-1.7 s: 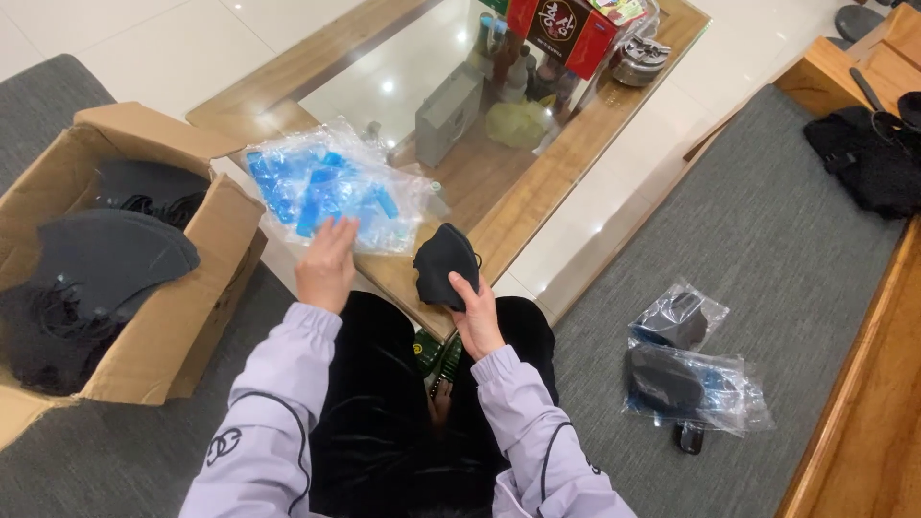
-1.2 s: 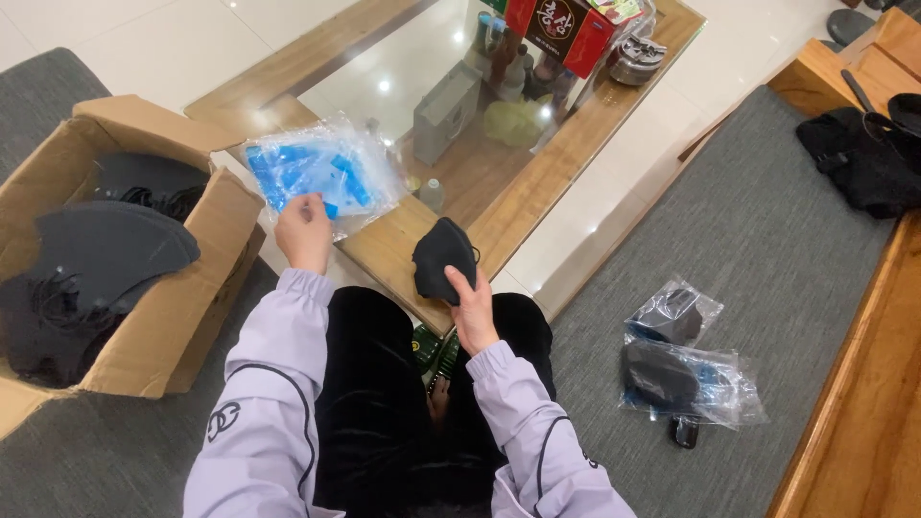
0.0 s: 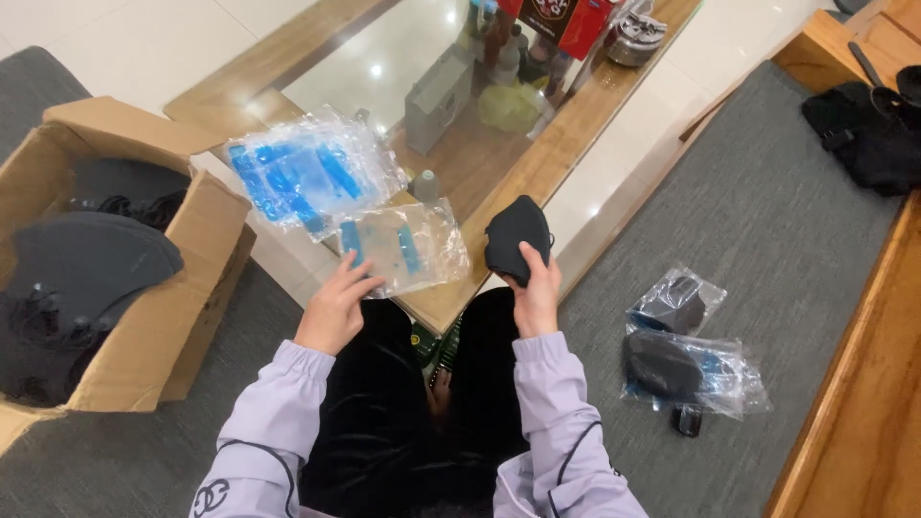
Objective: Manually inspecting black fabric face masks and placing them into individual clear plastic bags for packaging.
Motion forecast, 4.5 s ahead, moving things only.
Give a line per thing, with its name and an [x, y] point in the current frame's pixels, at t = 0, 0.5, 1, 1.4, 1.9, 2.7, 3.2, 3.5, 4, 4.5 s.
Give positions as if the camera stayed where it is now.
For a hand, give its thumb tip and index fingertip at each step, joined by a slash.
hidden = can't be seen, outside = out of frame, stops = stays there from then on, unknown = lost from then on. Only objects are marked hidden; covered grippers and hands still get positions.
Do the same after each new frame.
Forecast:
small stack of folded black masks: [517, 239] [479, 255] [469, 267] [469, 273] [469, 267] [430, 277] [459, 287] [494, 270] [636, 317] [676, 322]
clear plastic bag with blue print: [403, 248] [389, 243] [392, 244] [405, 245] [447, 246] [425, 271] [456, 284] [491, 266] [633, 315] [678, 323]
left hand: [351, 291]/[381, 278] [404, 270]/[409, 249] [422, 264]/[420, 261] [433, 276]/[432, 271] [444, 290]/[436, 268] [406, 269]/[407, 255] [419, 292]/[398, 251] [401, 283]/[369, 256] [395, 320]/[398, 314] [392, 322]/[395, 315]
right hand: [521, 238]/[526, 239] [480, 256]/[495, 253] [473, 266]/[487, 261] [468, 270]/[484, 260] [475, 268]/[484, 264] [483, 285]/[520, 255] [451, 319]/[473, 274] [490, 290]/[512, 267] [641, 320]/[656, 328] [680, 327]/[697, 340]

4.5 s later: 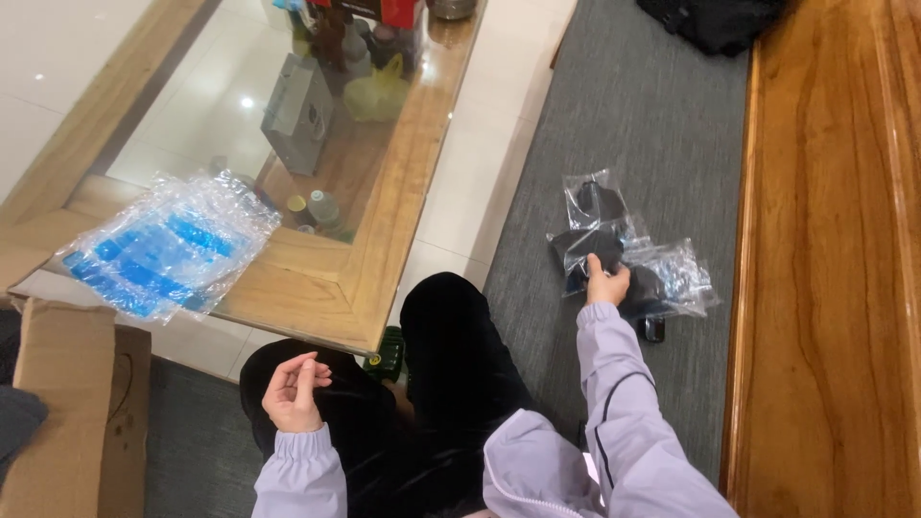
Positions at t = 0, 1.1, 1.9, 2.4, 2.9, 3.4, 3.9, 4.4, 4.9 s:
thick stack of black masks: [17, 424] [17, 424] outside outside [330, 319] [340, 321] [338, 324] [324, 302] [315, 307]
left hand: [309, 364]/[311, 356] outside outside outside [315, 344]/[305, 313] [334, 345]/[303, 297] [328, 349]/[315, 300] [319, 337]/[252, 313] [324, 336]/[310, 314]
right hand: [592, 257]/[612, 262] [343, 320]/[333, 306] [345, 322]/[333, 309] [345, 323]/[334, 309] [335, 336]/[324, 293] [354, 339]/[342, 295] [355, 336]/[339, 307] [351, 316]/[352, 288] [336, 317]/[336, 292]

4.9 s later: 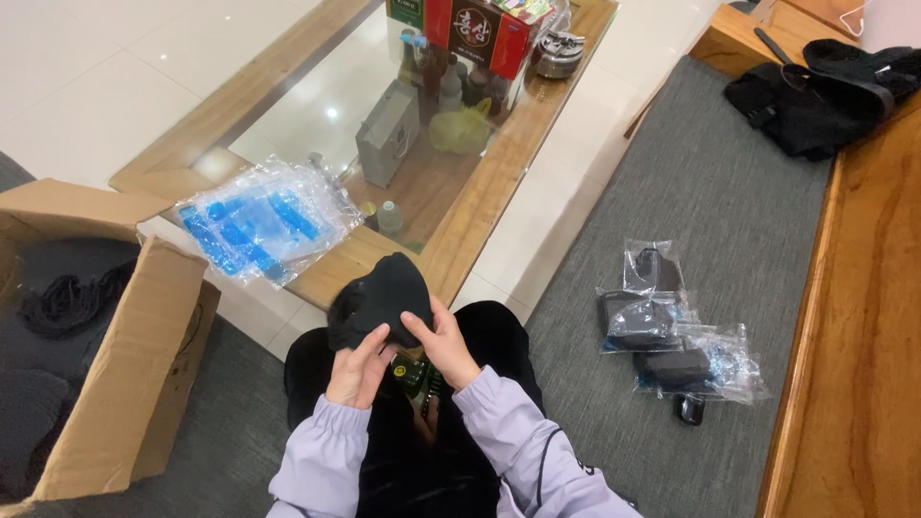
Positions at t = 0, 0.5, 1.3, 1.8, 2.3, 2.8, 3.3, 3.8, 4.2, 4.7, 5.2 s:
thick stack of black masks: [381, 302] [367, 303] [348, 333] [346, 334] [346, 335] [347, 327] [364, 315] [363, 314] [360, 313] [357, 312] [361, 320]
black face mask: hidden hidden [398, 283] [420, 265] [424, 265] [419, 263] [418, 265] [418, 265] [418, 265] [418, 265] hidden
black face mask: hidden hidden hidden hidden hidden hidden hidden hidden hidden [376, 304] [410, 257]
left hand: [387, 330]/[377, 307] [382, 315]/[356, 301] [359, 346]/[351, 334] [360, 351]/[348, 340] [361, 353]/[349, 349] [358, 346]/[352, 337] [379, 325]/[347, 316] [382, 324]/[350, 317] [381, 321]/[348, 313] [383, 321]/[355, 311] [375, 323]/[354, 324]
right hand: [404, 314]/[406, 292] [397, 312]/[413, 267] [419, 292]/[427, 284] [438, 279]/[446, 268] [440, 280]/[447, 263] [440, 277]/[444, 260] [412, 313]/[406, 295] [398, 318]/[400, 282] [395, 325]/[404, 287] [393, 322]/[395, 312] [436, 279]/[436, 274]

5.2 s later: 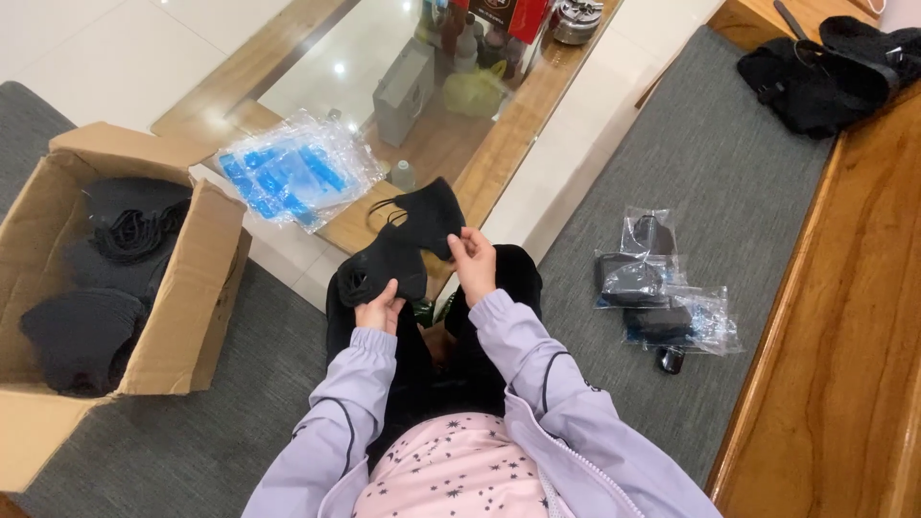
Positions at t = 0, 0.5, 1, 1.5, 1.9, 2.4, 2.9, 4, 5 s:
black face mask: hidden hidden hidden hidden hidden hidden [396, 252] [429, 229] [431, 230]
left hand: [395, 276]/[375, 276] [392, 279]/[369, 279] [394, 281]/[378, 273] [389, 291]/[379, 275] [391, 291]/[382, 277] [389, 290]/[376, 275] [393, 282]/[369, 270] [388, 286]/[375, 280] [393, 298]/[381, 282]
right hand: [453, 237]/[453, 232] [456, 242]/[462, 238] [450, 245]/[455, 227] [451, 249]/[456, 229] [439, 253]/[438, 237] [414, 279]/[417, 246] [409, 269]/[411, 261] [446, 244]/[455, 235] [446, 253]/[456, 230]

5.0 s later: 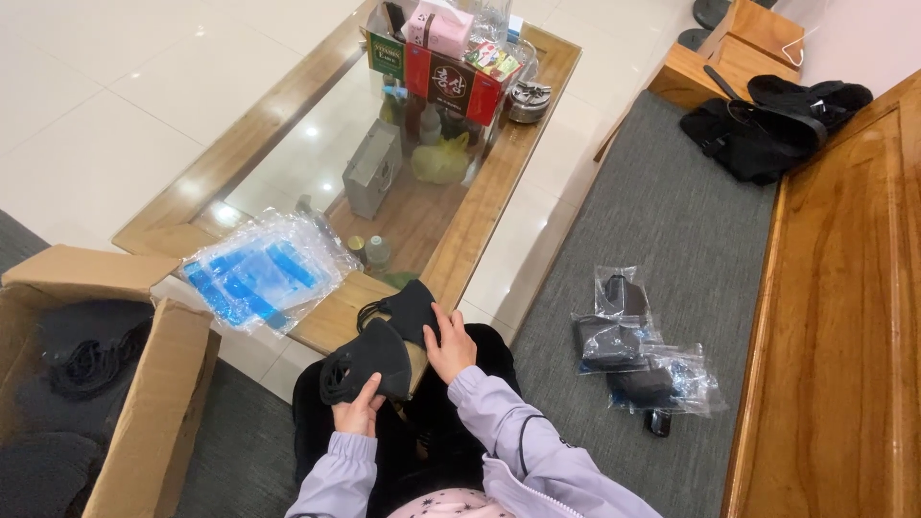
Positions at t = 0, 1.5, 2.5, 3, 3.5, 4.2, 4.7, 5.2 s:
thick stack of black masks: [366, 364] [359, 368] [341, 368] [360, 364] stops
black face mask: hidden [383, 348] [408, 308] [409, 307] stops
left hand: [376, 381]/[363, 364] [376, 381]/[364, 365] [354, 375]/[341, 370] [377, 370]/[357, 360] [372, 381]/[358, 363] stops
right hand: [427, 330]/[435, 305] [396, 369]/[394, 361] [428, 312]/[432, 311] [428, 317]/[434, 309] [430, 320]/[435, 302] [430, 322]/[435, 304] [427, 324]/[432, 306] [381, 352]/[383, 316]

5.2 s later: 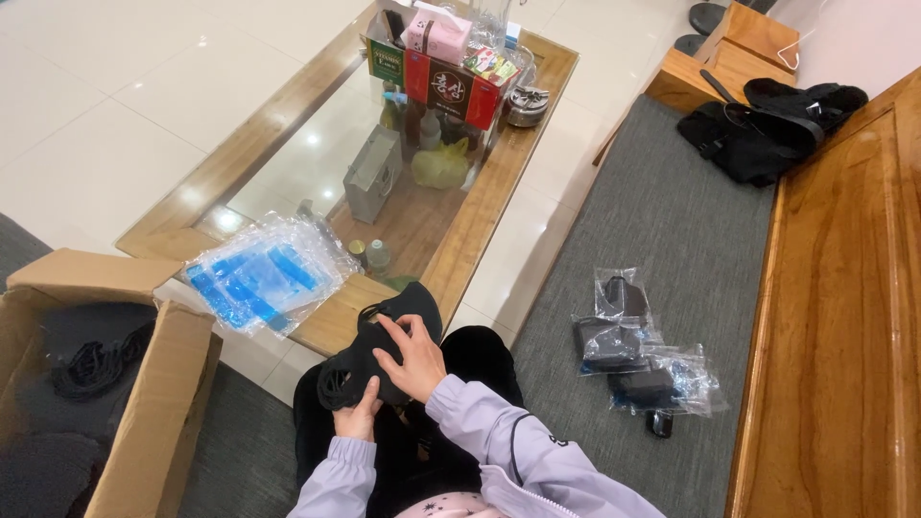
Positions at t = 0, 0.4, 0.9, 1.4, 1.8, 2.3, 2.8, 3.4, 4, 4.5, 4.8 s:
black face mask: hidden hidden [379, 354] [376, 346] [399, 303] [407, 311] [408, 310] [410, 309] stops
right hand: [381, 354]/[382, 318] [382, 349]/[382, 338] [392, 365]/[396, 346] [392, 362]/[389, 348] [419, 316]/[421, 312] [426, 324]/[434, 311] [427, 325]/[432, 309] [428, 325]/[433, 308] [409, 325]/[415, 302] [386, 346]/[384, 326] [385, 355]/[388, 344]

